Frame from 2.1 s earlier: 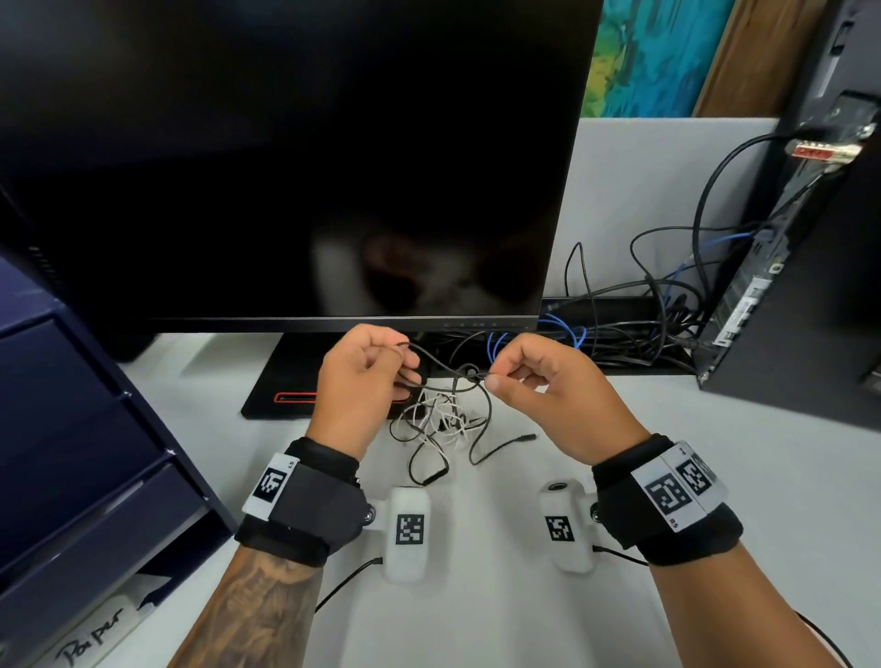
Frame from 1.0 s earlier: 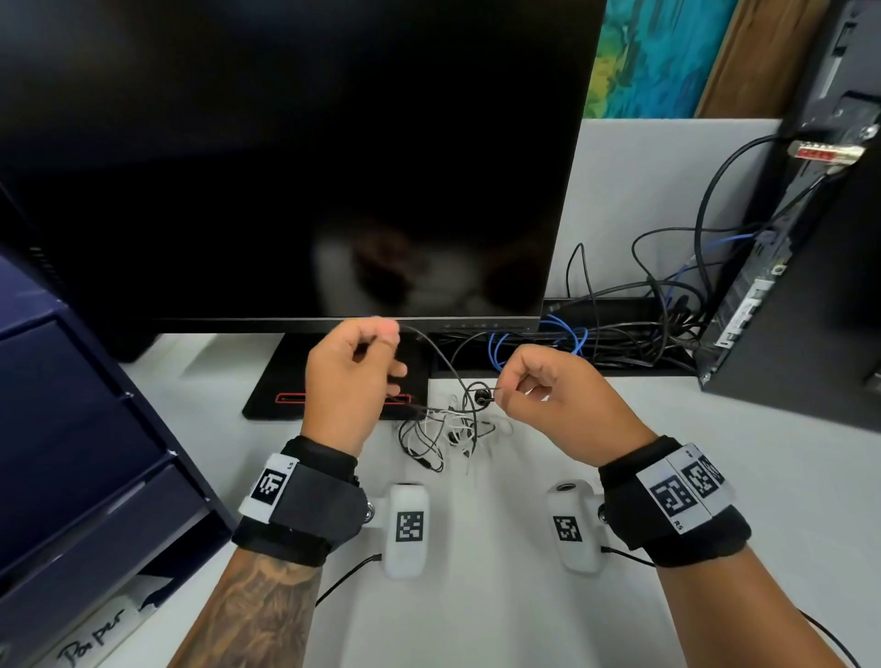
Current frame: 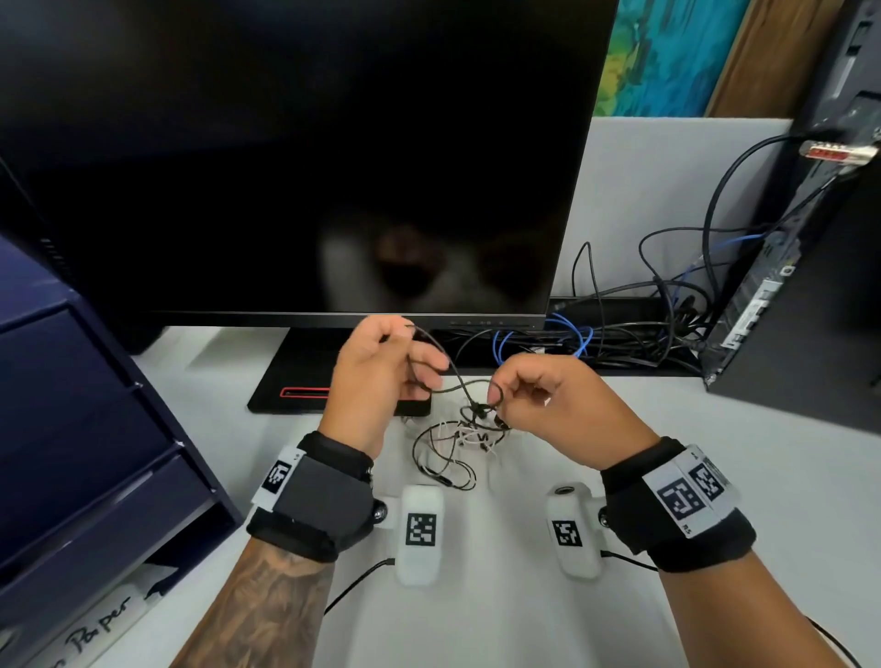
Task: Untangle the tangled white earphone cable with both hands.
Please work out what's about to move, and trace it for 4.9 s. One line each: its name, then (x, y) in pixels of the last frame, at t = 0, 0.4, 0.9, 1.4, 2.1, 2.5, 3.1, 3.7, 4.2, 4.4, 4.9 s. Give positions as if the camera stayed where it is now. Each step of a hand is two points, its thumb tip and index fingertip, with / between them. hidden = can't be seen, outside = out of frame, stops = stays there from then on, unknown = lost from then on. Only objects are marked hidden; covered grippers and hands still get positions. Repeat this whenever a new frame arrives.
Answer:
tangled white and black earphone cables: (464, 435) (473, 445) (508, 424) (501, 413) (494, 408) (477, 423) (461, 407) (431, 388) (404, 380) (403, 377) (389, 370)
left hand: (404, 330)/(415, 334) (404, 333)/(406, 315) (431, 342)/(433, 356) (439, 338)/(426, 337) (476, 380)/(474, 396) (468, 370)/(478, 382) (445, 366)/(444, 384) (404, 344)/(410, 362) (367, 334)/(374, 350) (370, 332)/(377, 346) (356, 327)/(362, 341)
right hand: (506, 410)/(496, 409) (503, 397)/(491, 398) (541, 341)/(533, 334) (532, 330)/(520, 321) (503, 338)/(512, 294) (482, 381)/(474, 368) (568, 304)/(546, 307) (578, 306)/(576, 297) (572, 301)/(584, 304) (568, 295)/(578, 304) (582, 318)/(586, 297)

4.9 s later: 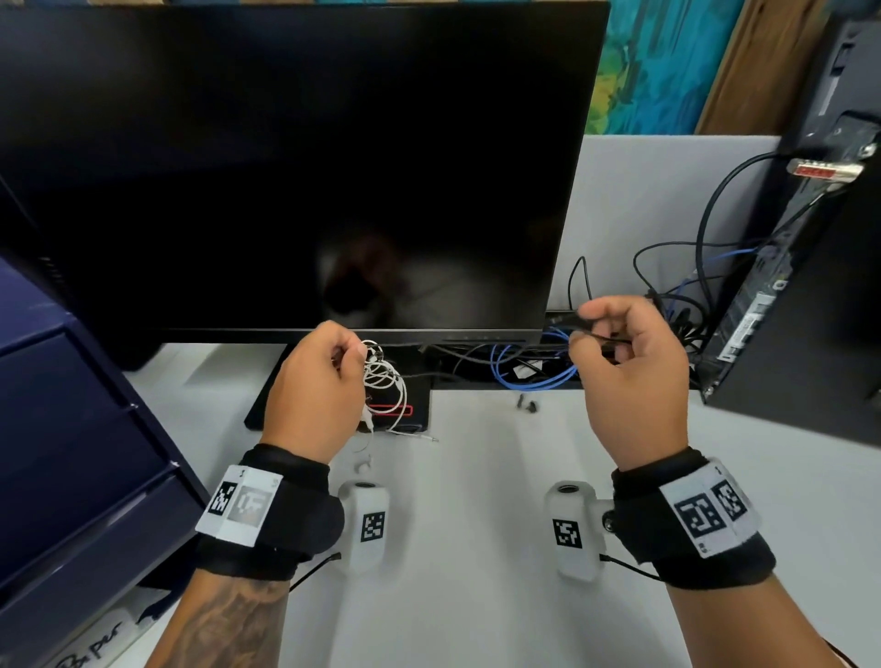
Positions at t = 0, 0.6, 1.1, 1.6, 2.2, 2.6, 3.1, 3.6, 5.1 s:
tangled white and black earphone cables: (385, 387) (428, 397) (471, 422) (496, 423) (474, 424) stops
left hand: (353, 344)/(359, 358) (407, 347)/(410, 364) (446, 358)/(466, 369) (475, 395)/(484, 377) (469, 374)/(476, 368) (468, 407)/(478, 380) (461, 375)/(467, 351) (465, 385)/(469, 348) (464, 379)/(468, 384)
right hand: (577, 334)/(581, 313) (518, 369)/(515, 324) (499, 369)/(501, 372) (502, 359)/(500, 366) (493, 371)/(491, 377) (495, 361)/(494, 370) (481, 380)/(480, 382) (483, 374)/(481, 375) (509, 380)/(489, 379)

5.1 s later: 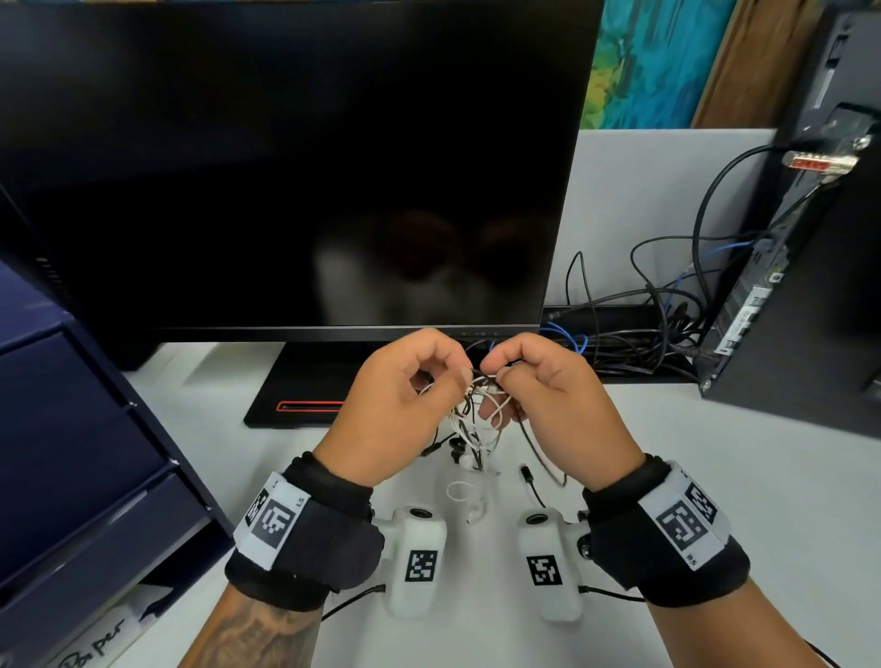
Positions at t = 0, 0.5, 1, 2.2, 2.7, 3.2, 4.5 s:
tangled white and black earphone cables: (474, 420) (468, 430) (460, 428) (476, 438) (472, 422) (478, 430) (524, 417)
left hand: (462, 375)/(466, 379) (468, 377)/(462, 356) (409, 357)/(420, 319) (482, 395)/(490, 365) (393, 326)/(405, 333) (464, 389)/(477, 387) (448, 348)/(459, 337)
right hand: (507, 375)/(487, 374) (496, 378)/(482, 373) (500, 384)/(482, 376) (490, 387)/(476, 377) (509, 380)/(492, 371) (500, 375)/(489, 371) (548, 346)/(524, 342)

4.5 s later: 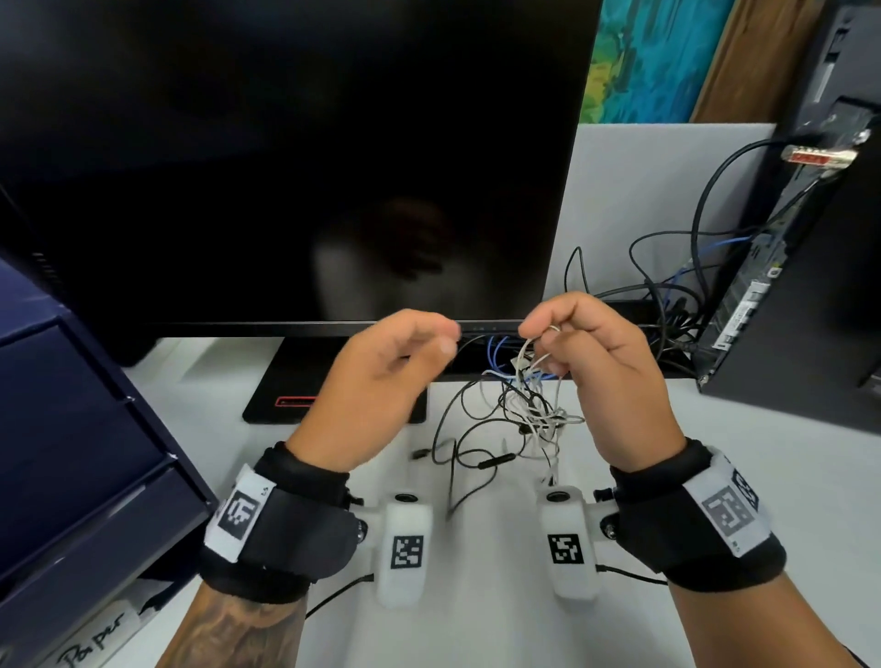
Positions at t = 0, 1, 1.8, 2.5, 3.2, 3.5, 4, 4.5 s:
tangled white and black earphone cables: (523, 410) (464, 374) (471, 376) (479, 386) (457, 388) (468, 385) (458, 396) (453, 387)
left hand: (447, 343)/(458, 331) (442, 342)/(448, 351) (430, 317)/(435, 320) (442, 347)/(438, 373) (422, 337)/(417, 363) (421, 350)/(418, 372) (440, 345)/(442, 363) (418, 347)/(420, 367)
right hand: (547, 340)/(523, 336) (506, 365)/(504, 366) (499, 355)/(491, 353) (504, 350)/(508, 341) (493, 352)/(490, 344) (554, 308)/(540, 320) (471, 376)/(468, 366) (603, 288)/(596, 288)

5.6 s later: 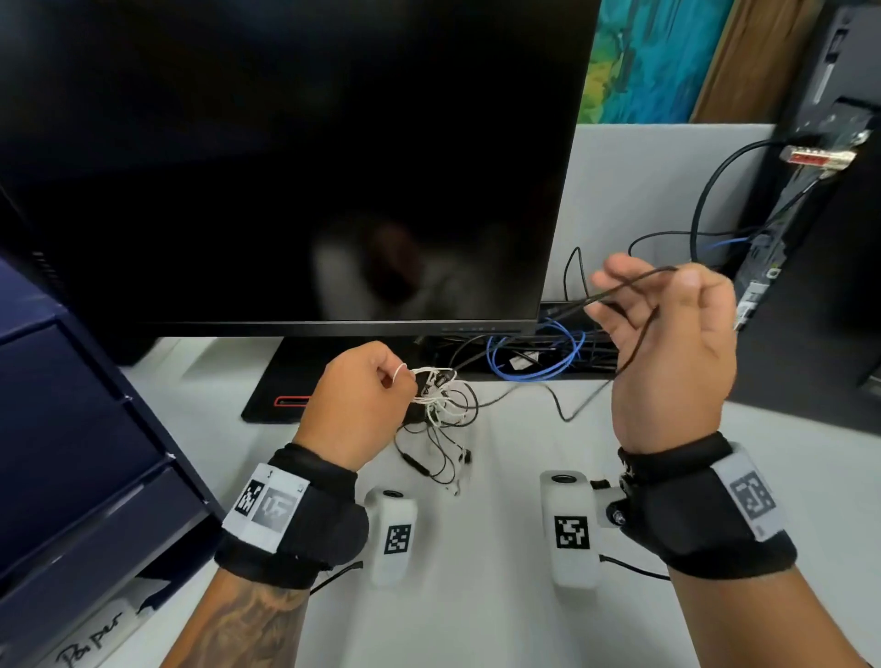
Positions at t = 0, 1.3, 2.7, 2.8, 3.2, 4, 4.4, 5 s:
tangled white and black earphone cables: (442, 402) (425, 370) (481, 403) (475, 403) (447, 396) (450, 412) (463, 406) (485, 453)
left hand: (403, 368)/(405, 387) (384, 326)/(389, 339) (457, 371)/(441, 400) (449, 368)/(434, 397) (417, 368)/(407, 394) (445, 350)/(429, 381) (455, 367)/(439, 392) (468, 421)/(452, 439)
right hand: (688, 274)/(664, 278) (517, 363)/(518, 373) (539, 315)/(542, 335) (521, 329)/(531, 351) (614, 278)/(611, 290) (474, 388)/(449, 384) (481, 378)/(476, 379) (674, 268)/(681, 268)

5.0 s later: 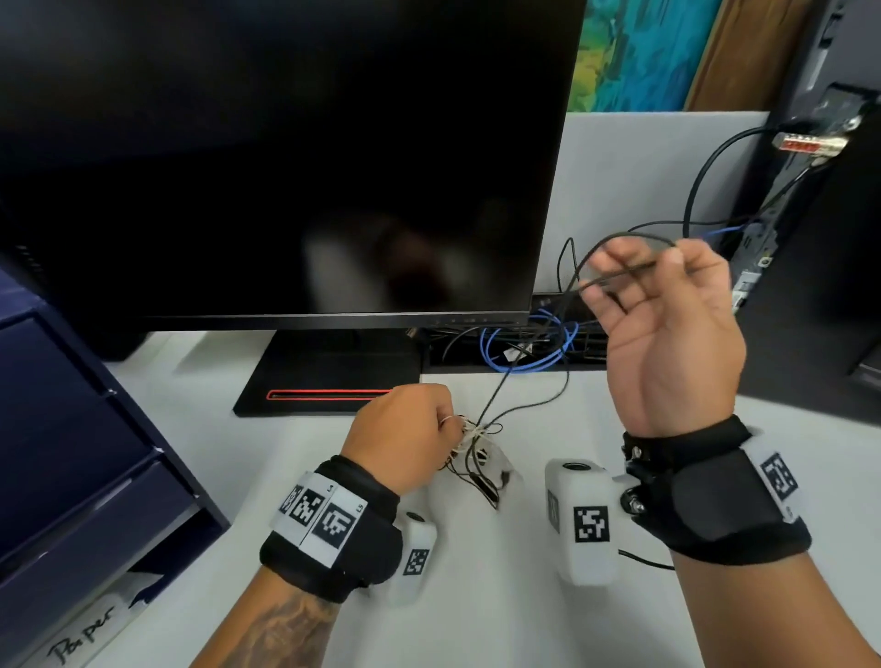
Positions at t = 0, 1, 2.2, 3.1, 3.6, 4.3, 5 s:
tangled white and black earphone cables: (476, 443) (461, 416) (478, 405) (444, 338) (450, 354) (436, 332) (390, 330)
left hand: (460, 412)/(444, 431) (450, 364)/(436, 389) (464, 371)/(453, 395) (412, 318)/(410, 336) (428, 334)/(419, 356) (388, 306)/(397, 320) (331, 281)/(338, 297)
right hand: (664, 257)/(671, 256) (471, 393)/(452, 396) (509, 327)/(492, 300) (507, 340)/(503, 322) (484, 334)/(480, 356) (493, 334)/(490, 318) (471, 371)/(470, 336)

